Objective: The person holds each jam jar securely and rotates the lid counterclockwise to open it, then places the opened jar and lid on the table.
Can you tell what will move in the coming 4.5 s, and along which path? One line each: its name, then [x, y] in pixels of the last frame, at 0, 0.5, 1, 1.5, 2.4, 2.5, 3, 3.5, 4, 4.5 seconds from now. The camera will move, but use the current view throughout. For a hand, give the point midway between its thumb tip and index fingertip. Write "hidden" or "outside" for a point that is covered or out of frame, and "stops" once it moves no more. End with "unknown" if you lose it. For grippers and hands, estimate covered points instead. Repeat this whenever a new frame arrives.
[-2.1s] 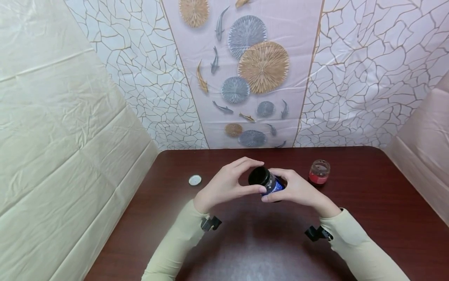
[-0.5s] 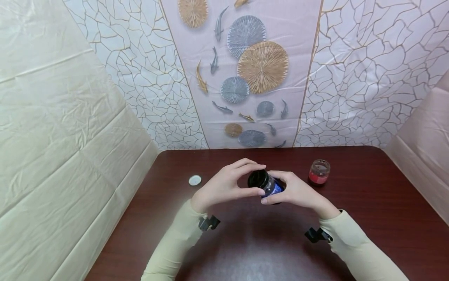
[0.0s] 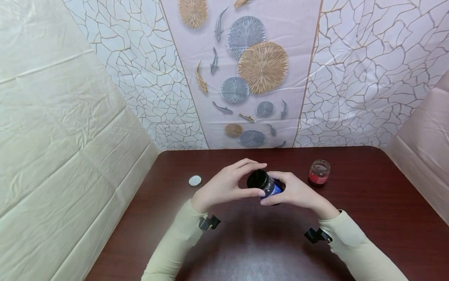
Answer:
left hand: [268, 180] [265, 187] [264, 187] [265, 187] [266, 186] [266, 186] [266, 190] [265, 188] stops

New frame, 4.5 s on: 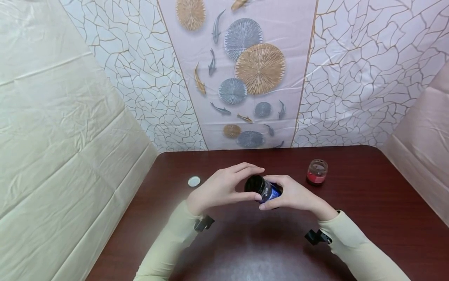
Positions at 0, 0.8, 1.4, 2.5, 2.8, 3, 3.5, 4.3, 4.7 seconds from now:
black jar lid with white inside: [254, 185] [254, 188] [252, 183] [231, 161] [219, 155] [210, 152] [190, 149] [174, 156] [171, 161]
left hand: [265, 185] [263, 190] [260, 183] [238, 161] [225, 156] [217, 152] [197, 149] [180, 155] [177, 160]

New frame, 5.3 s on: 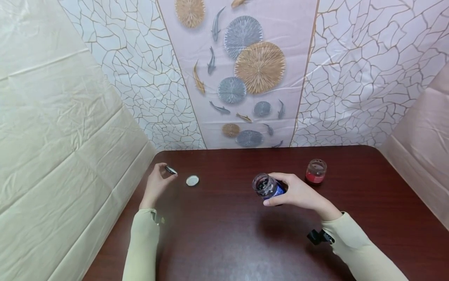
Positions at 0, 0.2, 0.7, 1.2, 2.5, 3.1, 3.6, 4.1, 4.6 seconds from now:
blue-labeled glass jam jar: [269, 187] [270, 188] [270, 188] [271, 187] [273, 187] [274, 186] [281, 181] [299, 168] [323, 161]
black jar lid with white inside: [171, 170] [172, 173] [173, 177] [173, 181] stops
left hand: [176, 169] [177, 171] [179, 175] [179, 179] stops
right hand: [266, 190] [267, 189] [267, 189] [268, 190] [270, 189] [271, 188] [278, 183] [295, 166] [320, 158]

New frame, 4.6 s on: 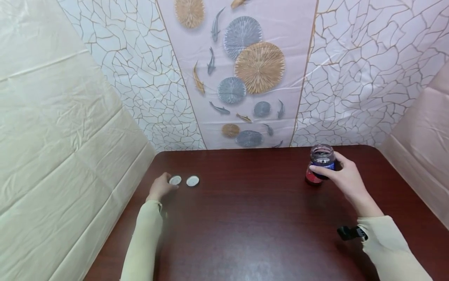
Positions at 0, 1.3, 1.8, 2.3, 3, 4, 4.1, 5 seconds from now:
blue-labeled glass jam jar: [323, 161] [361, 158] [363, 163] [365, 170] [363, 174] [360, 176] stops
right hand: [320, 158] [354, 154] [355, 160] [360, 166] [360, 173] stops

